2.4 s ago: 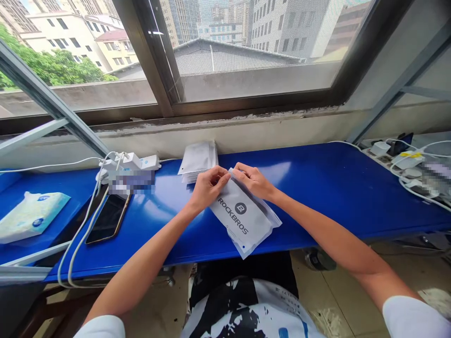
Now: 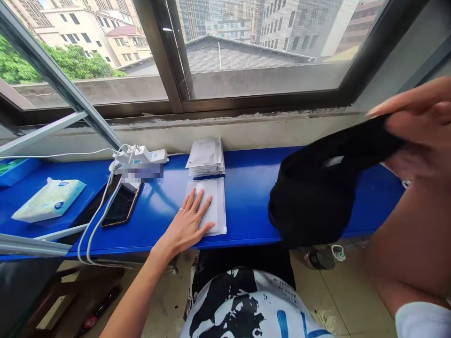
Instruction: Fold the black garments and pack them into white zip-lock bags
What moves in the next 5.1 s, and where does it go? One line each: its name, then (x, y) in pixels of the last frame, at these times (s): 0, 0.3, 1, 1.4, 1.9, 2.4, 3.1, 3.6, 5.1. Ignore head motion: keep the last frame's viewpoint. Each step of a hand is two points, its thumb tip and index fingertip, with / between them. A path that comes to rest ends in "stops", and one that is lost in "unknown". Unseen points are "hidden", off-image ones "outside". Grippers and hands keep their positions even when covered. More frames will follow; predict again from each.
white zip-lock bag: (204, 153) (204, 153) (204, 153) (204, 153) (197, 150) (240, 130) (249, 154) (212, 120) (201, 206)
black garment: hidden (377, 209) (293, 189) (296, 192) stops
left hand: (213, 222)/(213, 197) (210, 218)/(211, 198) (207, 215)/(209, 201) (192, 159)/(192, 158) (192, 149)/(186, 147) (229, 135)/(225, 112) (247, 116)/(240, 124) (171, 80)/(172, 91) (202, 198)/(197, 186)

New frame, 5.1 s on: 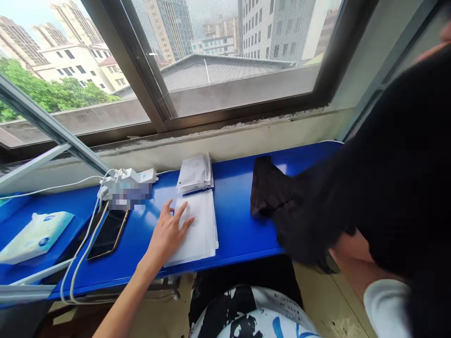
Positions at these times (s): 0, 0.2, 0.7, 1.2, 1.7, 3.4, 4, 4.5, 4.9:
white zip-lock bag: (194, 172) (194, 172) (194, 172) (200, 150) (216, 161) (190, 163) (180, 228) stops
black garment: hidden (339, 205) (272, 204) (272, 204) (272, 204) (272, 204) (272, 204) (272, 204) hidden
black garment: hidden hidden hidden hidden hidden (222, 157) (272, 180) (331, 208) (291, 211)
left hand: (190, 217)/(187, 204) (189, 214)/(185, 205) (187, 163)/(182, 166) (193, 148)/(190, 137) (213, 140)/(206, 123) (185, 120)/(183, 133) (202, 184)/(200, 189) (188, 215)/(188, 199) (187, 175)/(179, 173)

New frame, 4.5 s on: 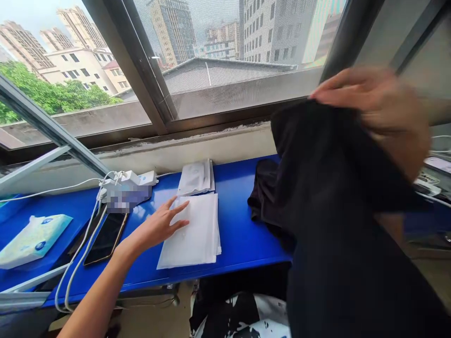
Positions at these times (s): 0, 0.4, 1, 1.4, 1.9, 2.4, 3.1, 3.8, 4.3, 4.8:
white zip-lock bag: (194, 177) (194, 177) (186, 164) (214, 147) (213, 184) (166, 158) (175, 191) (186, 235) stops
black garment: (342, 216) (296, 217) (293, 212) (277, 227) stops
black garment: hidden hidden hidden hidden hidden hidden (231, 118) (246, 177) (233, 131) (323, 227)
left hand: (190, 219)/(189, 202) (189, 177)/(180, 175) (186, 164)/(179, 157) (210, 156)/(203, 133) (218, 142)/(216, 146) (138, 111)/(137, 123) (187, 141)/(183, 154) (234, 164)/(237, 141) (197, 149)/(197, 140) (203, 154)/(202, 153)
right hand: (313, 100)/(311, 99) (273, 140)/(272, 134) (264, 163)/(266, 147) (229, 123)/(234, 132) (215, 142)/(228, 154) (216, 155)/(218, 163) (265, 109)/(289, 108) (240, 147)/(232, 133) (304, 81)/(295, 80) (296, 108)/(294, 114)

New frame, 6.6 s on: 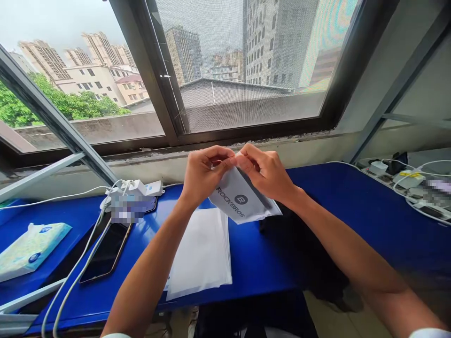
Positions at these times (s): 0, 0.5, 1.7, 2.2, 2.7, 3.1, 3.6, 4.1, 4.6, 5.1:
white zip-lock bag: (241, 195) (202, 169) (197, 246) (193, 248) hidden hidden hidden hidden hidden hidden
stack of white zip-lock bags: hidden hidden hidden hidden (216, 190) (216, 178) (214, 187) (209, 212) (201, 246) (196, 225)
black garment: hidden hidden hidden (303, 204) (300, 226) (300, 226) (300, 226) (302, 230) (317, 231) (317, 231)
left hand: (239, 158)/(235, 162) (172, 128)/(165, 136) (217, 209)/(218, 207) (207, 226)/(208, 216) (216, 180)/(213, 165) (214, 183)/(198, 170) (208, 194)/(202, 188) unknown

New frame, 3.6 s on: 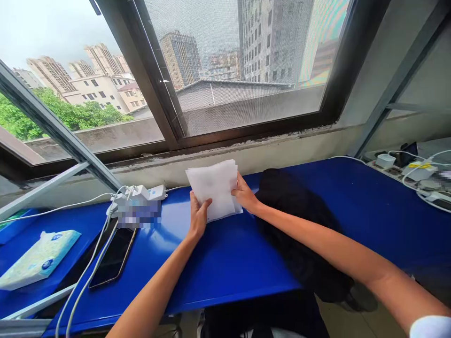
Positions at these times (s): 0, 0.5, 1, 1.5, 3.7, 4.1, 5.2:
stack of white zip-lock bags: (214, 190) (210, 215) (203, 249) (196, 229) (203, 252) (197, 260) (197, 260)
black garment: (300, 221) (305, 230) (321, 230) (321, 230) (321, 230) (321, 230) (263, 183)

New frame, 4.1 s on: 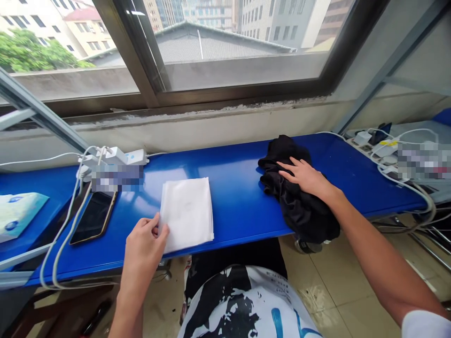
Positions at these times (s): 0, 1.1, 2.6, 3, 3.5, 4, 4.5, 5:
black garment: (298, 190) (252, 143) (239, 101) (227, 97) (235, 80) (232, 77) (243, 185) (243, 185)
left hand: (165, 223)/(164, 216) (223, 97)/(222, 108) (173, 49)/(173, 37) (172, 62)/(180, 56) (157, 15)/(158, 11) (164, 72)/(172, 67) (165, 202)/(158, 200) (167, 187)/(166, 190)
right hand: (281, 174)/(276, 163) (277, 39)/(280, 89) (297, 34)/(294, 36) (273, 61)/(264, 57) outside unknown

